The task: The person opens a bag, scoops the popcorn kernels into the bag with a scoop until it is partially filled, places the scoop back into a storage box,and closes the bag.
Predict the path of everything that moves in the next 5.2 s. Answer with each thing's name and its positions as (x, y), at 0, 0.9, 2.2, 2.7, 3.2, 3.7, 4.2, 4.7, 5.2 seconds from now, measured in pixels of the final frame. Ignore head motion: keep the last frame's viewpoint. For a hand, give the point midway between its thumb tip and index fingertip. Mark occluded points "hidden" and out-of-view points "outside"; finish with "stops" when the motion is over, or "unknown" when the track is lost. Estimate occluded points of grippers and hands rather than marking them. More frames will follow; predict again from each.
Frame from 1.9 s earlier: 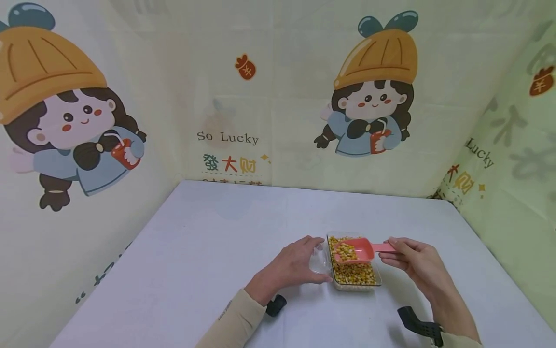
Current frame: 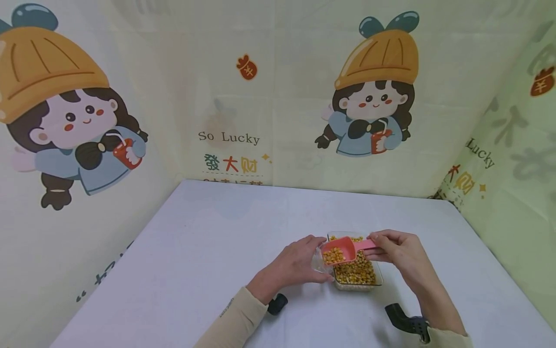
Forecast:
pink plastic scoop: (346, 249) (343, 250) (355, 247) (367, 248) (379, 256) (384, 257) (386, 260) (377, 264) (371, 265)
right hand: (373, 236) (370, 236) (383, 235) (398, 238) (409, 243) (413, 244) (411, 245) (400, 250) (393, 251)

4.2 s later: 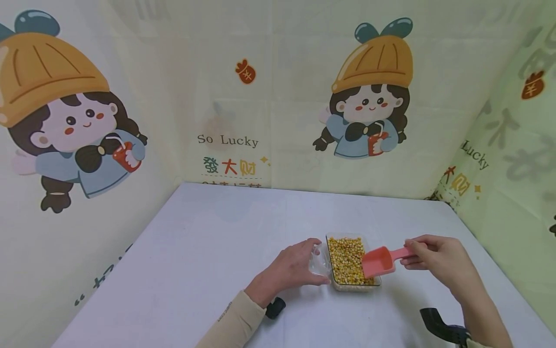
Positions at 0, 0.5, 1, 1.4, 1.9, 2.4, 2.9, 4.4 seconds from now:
pink plastic scoop: (383, 260) (375, 264) (369, 265) (364, 264) (360, 264) (360, 264) (361, 264) (366, 260)
right hand: (407, 245) (397, 250) (391, 251) (385, 251) (382, 253) (382, 252) (385, 251) (395, 249)

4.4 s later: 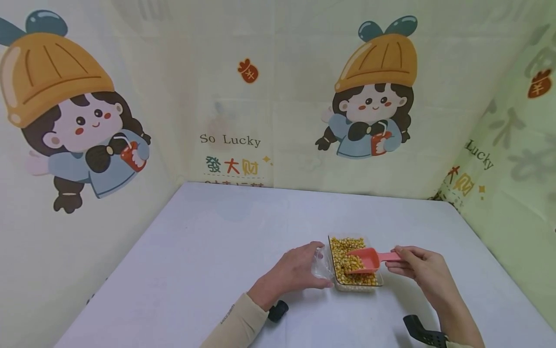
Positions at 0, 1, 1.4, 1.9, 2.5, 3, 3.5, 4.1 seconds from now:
pink plastic scoop: (368, 260) (369, 257) (369, 257) (369, 257) (367, 252) (356, 249) (348, 248) (347, 249)
right hand: (398, 249) (400, 246) (401, 247) (401, 246) (398, 241) (386, 237) (377, 237) (374, 238)

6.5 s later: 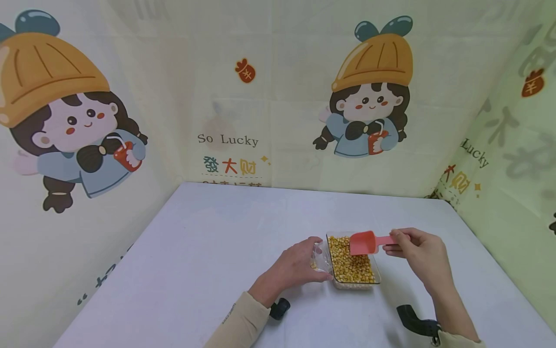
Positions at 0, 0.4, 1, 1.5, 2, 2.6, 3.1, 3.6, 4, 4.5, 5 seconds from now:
pink plastic scoop: (368, 243) (371, 242) (371, 243) (365, 243) (360, 246) (359, 247) (356, 248) (357, 248) (360, 249) stops
right hand: (394, 233) (394, 233) (392, 235) (386, 235) (381, 239) (380, 240) (378, 240) (382, 239) (387, 241) (391, 242) (393, 243)

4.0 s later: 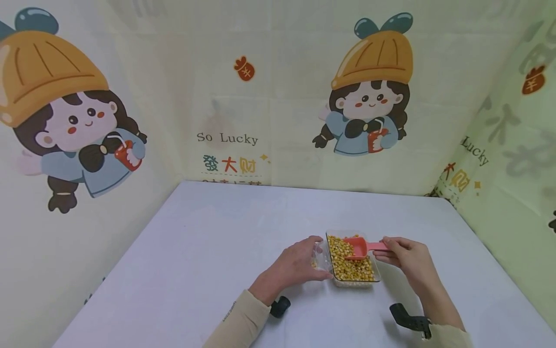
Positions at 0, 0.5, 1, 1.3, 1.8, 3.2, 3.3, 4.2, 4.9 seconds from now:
pink plastic scoop: (360, 247) (362, 249) (363, 249) (365, 248) (364, 247) (347, 246) stops
right hand: (386, 240) (390, 240) (392, 242) (393, 240) (393, 238) (376, 234) stops

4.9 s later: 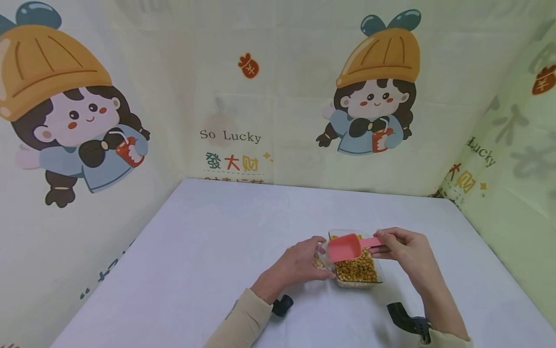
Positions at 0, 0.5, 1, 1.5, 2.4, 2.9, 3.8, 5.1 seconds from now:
pink plastic scoop: (350, 246) (361, 243) (370, 245) (375, 246) (370, 253) (369, 254) (366, 255) (359, 253)
right hand: (379, 234) (392, 232) (400, 232) (400, 235) (392, 241) (391, 242) (393, 244) (383, 244)

